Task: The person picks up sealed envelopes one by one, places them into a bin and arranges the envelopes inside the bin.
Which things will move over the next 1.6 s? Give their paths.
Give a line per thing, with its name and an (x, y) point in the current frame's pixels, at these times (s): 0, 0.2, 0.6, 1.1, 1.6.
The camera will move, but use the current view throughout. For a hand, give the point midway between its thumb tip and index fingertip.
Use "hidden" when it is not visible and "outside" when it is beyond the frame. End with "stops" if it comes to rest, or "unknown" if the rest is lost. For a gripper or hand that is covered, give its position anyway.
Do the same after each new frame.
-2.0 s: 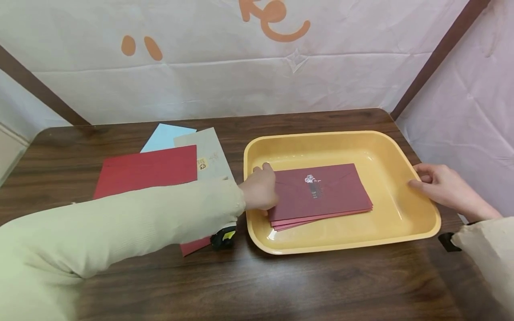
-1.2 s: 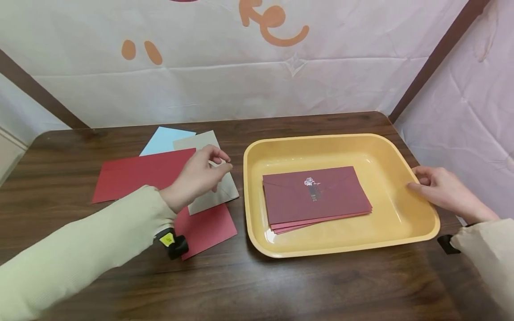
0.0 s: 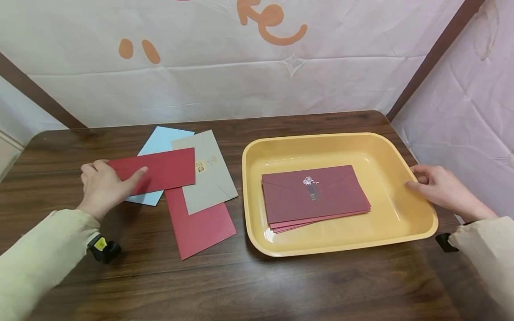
left hand: (115, 168) (108, 171) (99, 178) (103, 179) unknown

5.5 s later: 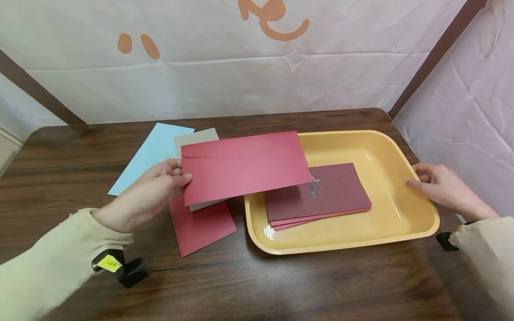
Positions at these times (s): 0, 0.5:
plain red envelope: (245, 167) (273, 170)
left hand: (185, 170) (217, 174)

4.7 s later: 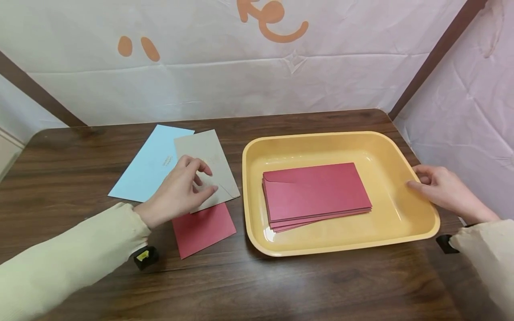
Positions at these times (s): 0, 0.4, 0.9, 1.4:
left hand: (202, 183) (195, 193) stops

